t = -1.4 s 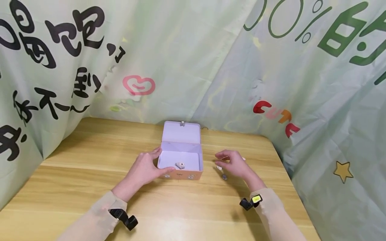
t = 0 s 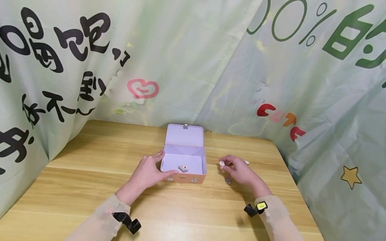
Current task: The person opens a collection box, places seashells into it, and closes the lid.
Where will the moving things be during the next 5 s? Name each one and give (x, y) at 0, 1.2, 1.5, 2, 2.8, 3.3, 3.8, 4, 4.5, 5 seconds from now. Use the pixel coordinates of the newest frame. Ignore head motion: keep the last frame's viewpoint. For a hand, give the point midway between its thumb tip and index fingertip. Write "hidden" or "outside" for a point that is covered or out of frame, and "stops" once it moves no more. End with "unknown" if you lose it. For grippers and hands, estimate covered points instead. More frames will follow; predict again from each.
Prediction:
round white seashell: (222, 163) (204, 151) (198, 149) (189, 150) (182, 153) (179, 154) (180, 160) stops
right hand: (223, 165) (206, 153) (199, 152) (190, 153) (182, 156) (180, 157) (180, 155) (181, 154) (195, 151) (211, 151)

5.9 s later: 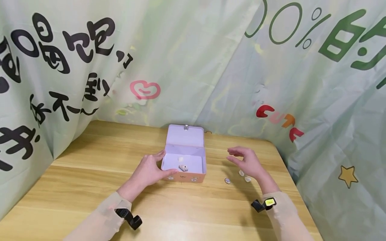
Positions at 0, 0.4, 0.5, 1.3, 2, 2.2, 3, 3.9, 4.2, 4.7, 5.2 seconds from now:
small whitish seashell: (246, 162) (246, 162) (246, 162) (246, 162) (246, 162) (247, 164) (247, 164) (245, 157) (239, 153) (226, 150) (218, 149)
right hand: (231, 155) (237, 158) (239, 158) (248, 162) (249, 162) (249, 163) (251, 167) (248, 158) (241, 153) (227, 150) (218, 150)

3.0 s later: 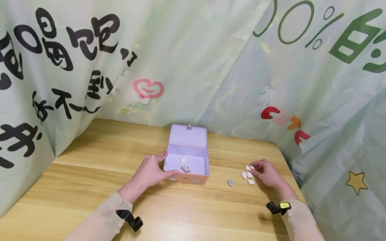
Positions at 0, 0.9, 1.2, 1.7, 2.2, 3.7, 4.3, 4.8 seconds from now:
small whitish seashell: (252, 167) (249, 159) (243, 155) (231, 152) (222, 151) (197, 151) (191, 153) (188, 154)
right hand: (254, 170) (252, 160) (245, 155) (230, 152) (222, 152) (196, 154) (191, 155) (189, 156)

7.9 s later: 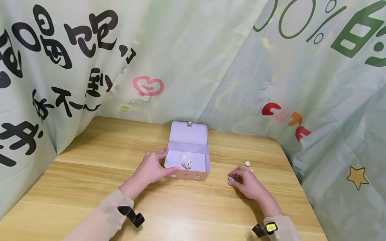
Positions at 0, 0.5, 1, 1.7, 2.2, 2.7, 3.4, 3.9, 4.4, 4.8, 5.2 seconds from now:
gray seashell: (231, 179) (232, 177) (230, 169) (224, 158) (214, 151) (204, 148) (192, 148) (186, 151) (183, 152) (178, 162) (178, 162)
right hand: (232, 180) (233, 179) (233, 170) (226, 160) (216, 154) (204, 151) (192, 151) (186, 154) (184, 155) (187, 153) (196, 153)

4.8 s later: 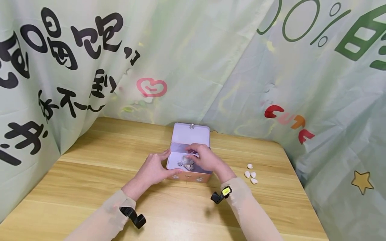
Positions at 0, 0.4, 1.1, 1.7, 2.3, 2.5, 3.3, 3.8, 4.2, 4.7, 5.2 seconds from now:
oval white seashell: (250, 166) (250, 166) (250, 166) (250, 166) (250, 166) (250, 166) (251, 165) (248, 159) (240, 156) (228, 151) (214, 150)
right hand: (189, 155) (198, 155) (224, 158) (242, 158) (250, 161) (251, 163) (252, 166) (249, 161) (241, 157) (228, 153) (214, 153)

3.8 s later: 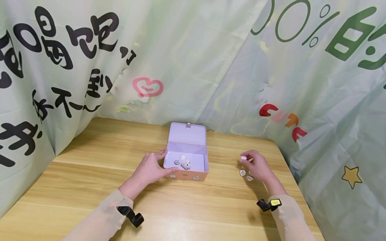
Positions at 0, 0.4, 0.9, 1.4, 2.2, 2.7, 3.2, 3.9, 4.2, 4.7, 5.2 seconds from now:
oval white seashell: (244, 157) (235, 154) (224, 149) (210, 149) (197, 150) (191, 151) (187, 151) (186, 157) stops
right hand: (245, 159) (236, 155) (224, 151) (210, 151) (196, 153) (190, 154) (186, 154) (191, 152) (199, 153) (218, 158) (234, 162)

